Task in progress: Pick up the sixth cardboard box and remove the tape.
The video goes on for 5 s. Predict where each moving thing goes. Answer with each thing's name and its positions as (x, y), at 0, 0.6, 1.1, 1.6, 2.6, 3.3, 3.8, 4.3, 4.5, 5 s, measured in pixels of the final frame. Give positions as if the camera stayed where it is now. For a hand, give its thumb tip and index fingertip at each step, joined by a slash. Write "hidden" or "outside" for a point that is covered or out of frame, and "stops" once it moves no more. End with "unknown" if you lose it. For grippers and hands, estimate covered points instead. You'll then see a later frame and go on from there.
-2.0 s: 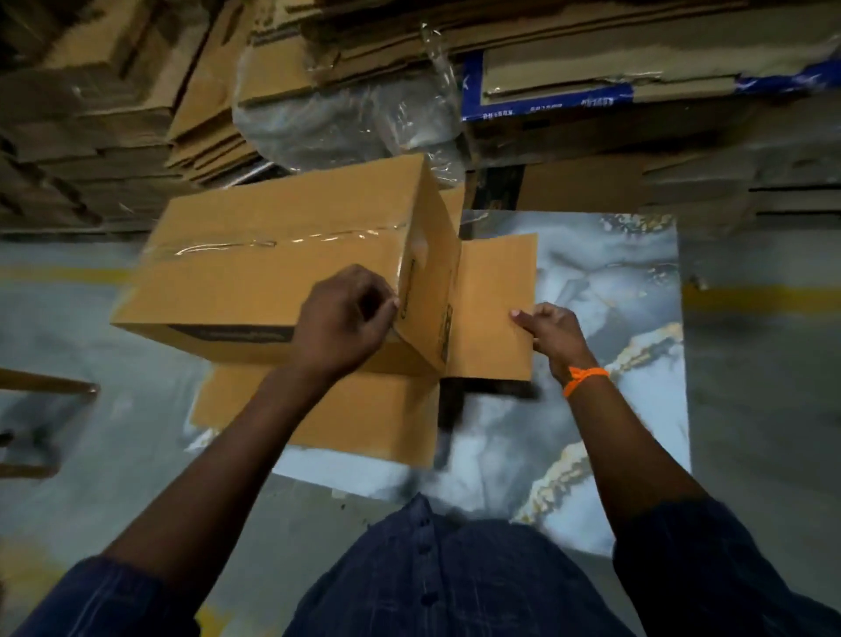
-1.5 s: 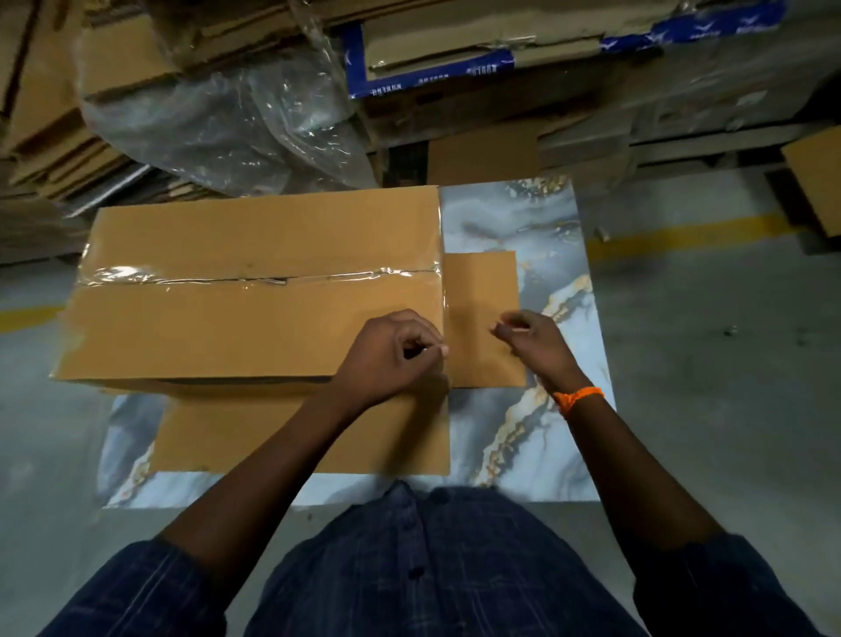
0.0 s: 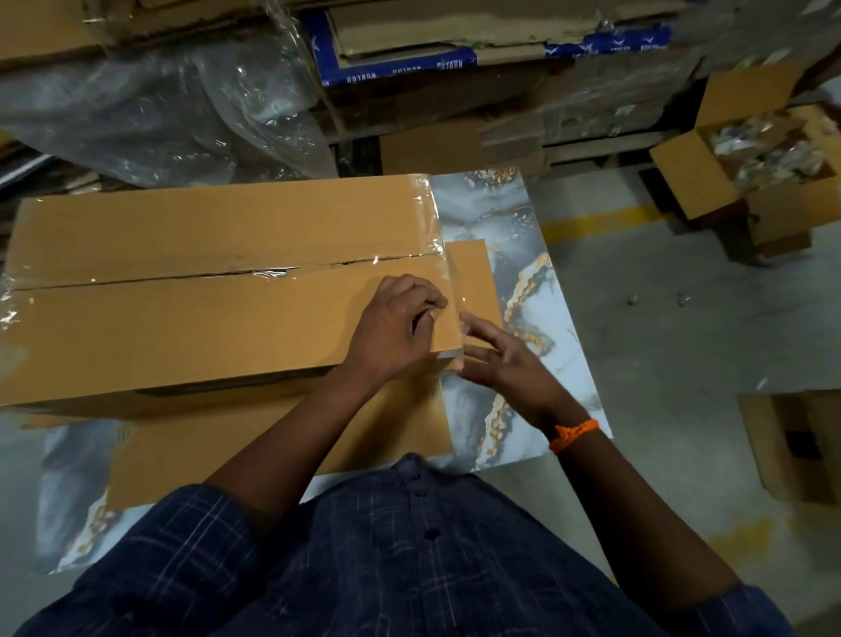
brown Crompton cardboard box: (236, 309) (255, 304) (254, 307) (244, 298) (243, 283) (237, 271) (273, 296) (273, 296) (249, 318) (194, 342)
clear packing tape strip: (302, 269) (407, 259) (440, 272) (424, 252) (361, 169) (373, 154) (361, 164) (135, 144) outside outside
left hand: (426, 314)/(440, 304) (434, 360)/(443, 306) (442, 359)/(441, 288) (416, 226)/(418, 244) (365, 137)/(376, 170) (380, 131)/(391, 153) (349, 135)/(368, 172) (82, 101)/(106, 102) outside outside
right hand: (456, 362)/(455, 324) (457, 356)/(463, 363) (505, 313)/(506, 320) (462, 273)/(458, 286) (399, 277)/(424, 239) (417, 178)/(408, 170) (411, 151)/(433, 177) (282, 213)/(273, 175) (198, 283)/(186, 231) outside

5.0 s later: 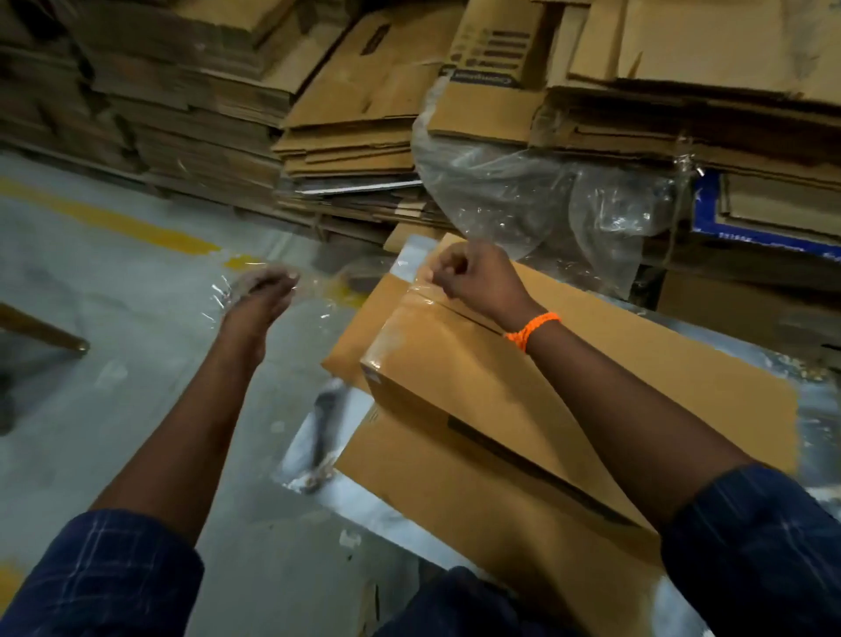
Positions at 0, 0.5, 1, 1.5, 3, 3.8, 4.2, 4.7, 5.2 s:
brown Crompton cardboard box: (552, 407) (589, 422) (589, 422) (581, 422) stops
clear packing tape strip: (263, 280) (410, 285) (403, 310) (428, 298) (408, 319) (409, 310) (396, 314) (387, 205) (392, 199)
left hand: (297, 280)/(286, 275) (428, 290)/(416, 273) (410, 317)/(416, 303) (395, 335)/(387, 299) (379, 386)/(381, 391) (368, 429)/(372, 412) (319, 377)/(333, 385) (357, 184)/(352, 177) (364, 195)/(370, 205)
right hand: (435, 278)/(439, 282) (410, 316)/(409, 277) (438, 342)/(429, 265) (438, 287)/(432, 289) (425, 292)/(422, 315) (418, 299)/(426, 297) (417, 299)/(424, 301) (431, 300)/(454, 269) (472, 242)/(460, 253)

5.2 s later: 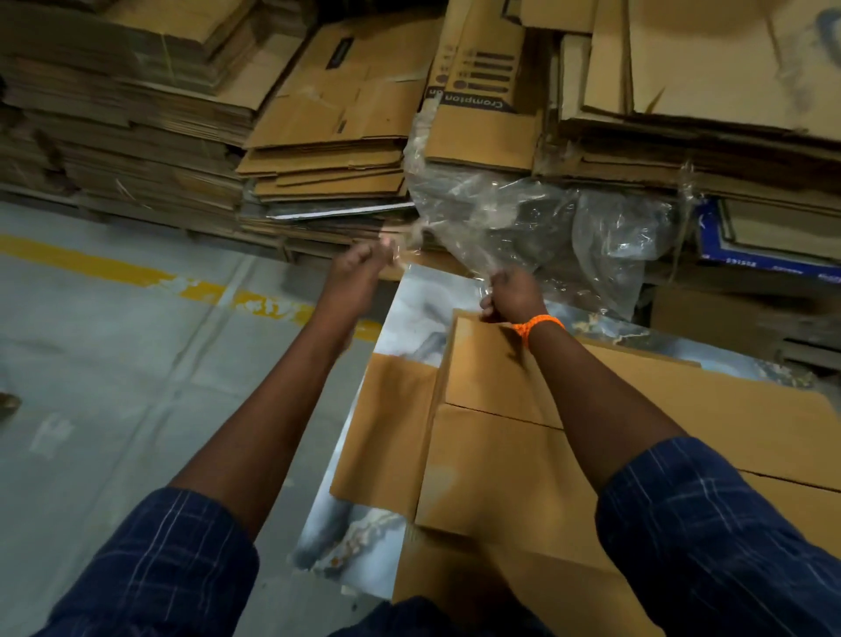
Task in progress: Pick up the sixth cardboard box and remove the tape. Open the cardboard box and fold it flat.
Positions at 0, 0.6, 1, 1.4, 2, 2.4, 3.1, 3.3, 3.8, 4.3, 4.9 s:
brown Crompton cardboard box: (618, 460) (618, 460) (618, 460) (618, 460) (618, 460) (618, 460) (618, 460) (618, 460) (615, 470) (662, 490) (606, 479)
clear packing tape strip: (414, 243) (400, 292) (461, 314) (490, 350) (642, 398) (830, 445) outside outside hidden hidden hidden
left hand: (391, 244)/(399, 255) (402, 298)/(436, 307) (479, 342)/(495, 328) (437, 320)/(489, 347) (633, 357)/(661, 358) outside outside outside outside/(813, 474) outside (824, 539)/(758, 522)
right hand: (495, 281)/(485, 295) (435, 349)/(412, 323) (467, 294)/(465, 286) (526, 287)/(466, 318) (619, 374)/(625, 320) outside outside outside outside outside (770, 444)/(813, 370)

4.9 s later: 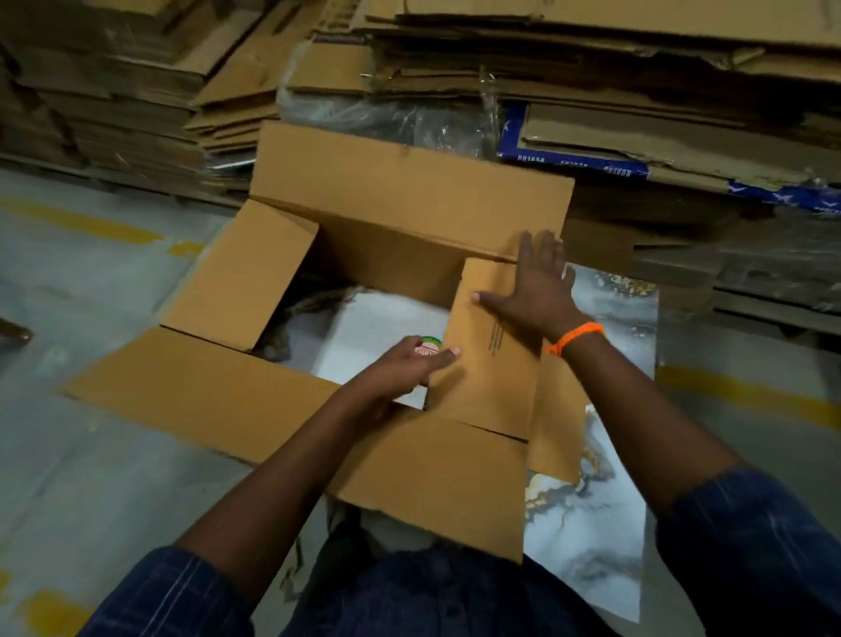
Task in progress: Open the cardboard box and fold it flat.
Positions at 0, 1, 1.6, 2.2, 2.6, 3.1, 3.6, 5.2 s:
brown Crompton cardboard box: (361, 335) (387, 340) (393, 338) (410, 337) (397, 336) (404, 338) (338, 359) (302, 321)
left hand: (461, 349)/(443, 351) (469, 360)/(471, 326) (118, 229)/(130, 215) (157, 259)/(159, 267) (254, 346)/(218, 317) (356, 419)/(351, 408) (243, 408)/(238, 380) (77, 368)/(87, 355)
right hand: (475, 293)/(531, 234) (519, 318)/(543, 290) (255, 298)/(273, 279) (238, 299)/(253, 267) (485, 226)/(528, 149) (491, 282)/(502, 277) (302, 361)/(293, 350) (413, 399)/(383, 418)

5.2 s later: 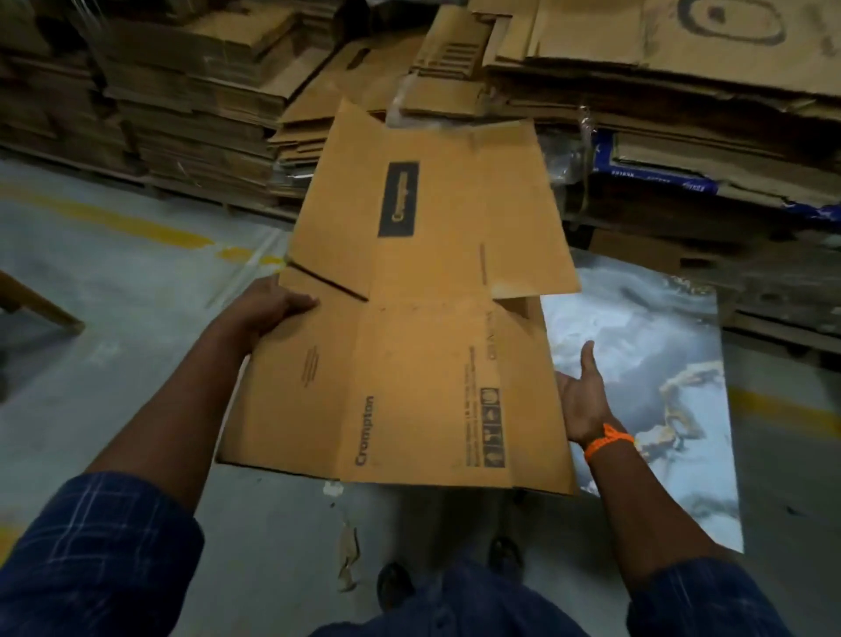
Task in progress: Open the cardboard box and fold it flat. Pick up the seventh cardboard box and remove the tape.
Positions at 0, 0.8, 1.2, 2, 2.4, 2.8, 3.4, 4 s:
brown Crompton cardboard box: (414, 302) (392, 324) (387, 317) (342, 301) stops
left hand: (316, 302)/(311, 296) (304, 305)/(289, 291) (327, 328)/(306, 286) (578, 416)/(572, 377) (793, 419)/(756, 379) (777, 265)/(747, 241) (765, 3)/outside outside
right hand: (581, 341)/(529, 369) (442, 391)/(456, 415) (441, 387)/(465, 415) (610, 438)/(614, 445) (835, 419)/(837, 428) (792, 258)/(787, 261) outside outside

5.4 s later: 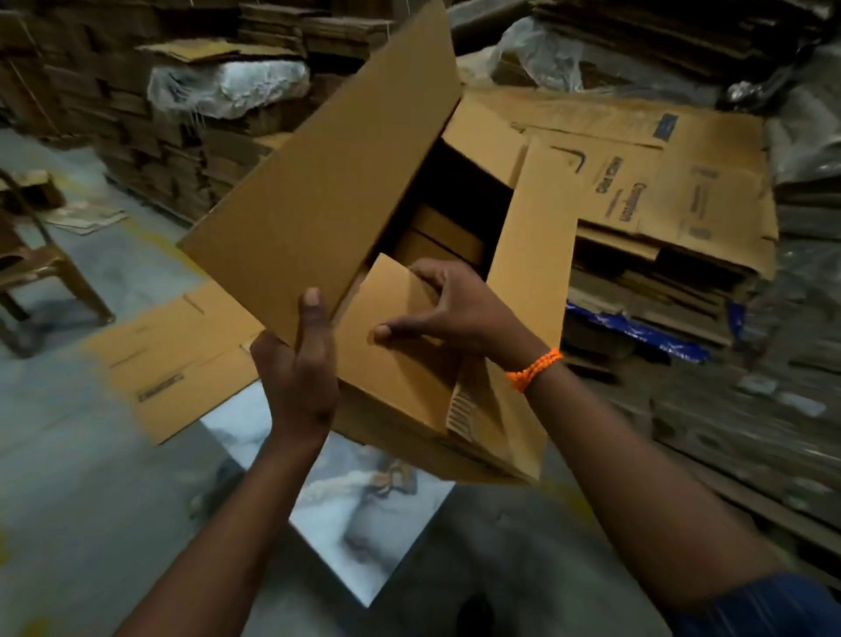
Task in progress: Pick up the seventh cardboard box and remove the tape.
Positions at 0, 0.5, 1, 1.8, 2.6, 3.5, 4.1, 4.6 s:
brown Crompton cardboard box: (420, 282) (301, 439) (221, 368) (307, 341) (324, 339) (306, 373) (186, 353) (192, 372)
left hand: (307, 289)/(314, 278) (102, 332)/(134, 354) (113, 308)/(133, 319) (333, 358)/(346, 359) (305, 402)/(302, 409) (297, 412)/(300, 409) (94, 360)/(94, 375) (72, 368)/(97, 345)
right hand: (382, 333)/(397, 295) (158, 426)/(227, 401) (187, 520)/(254, 463) (342, 361)/(358, 346) (413, 323)/(450, 279) (427, 372)/(466, 337) (132, 400)/(182, 379) (109, 500)/(160, 419)

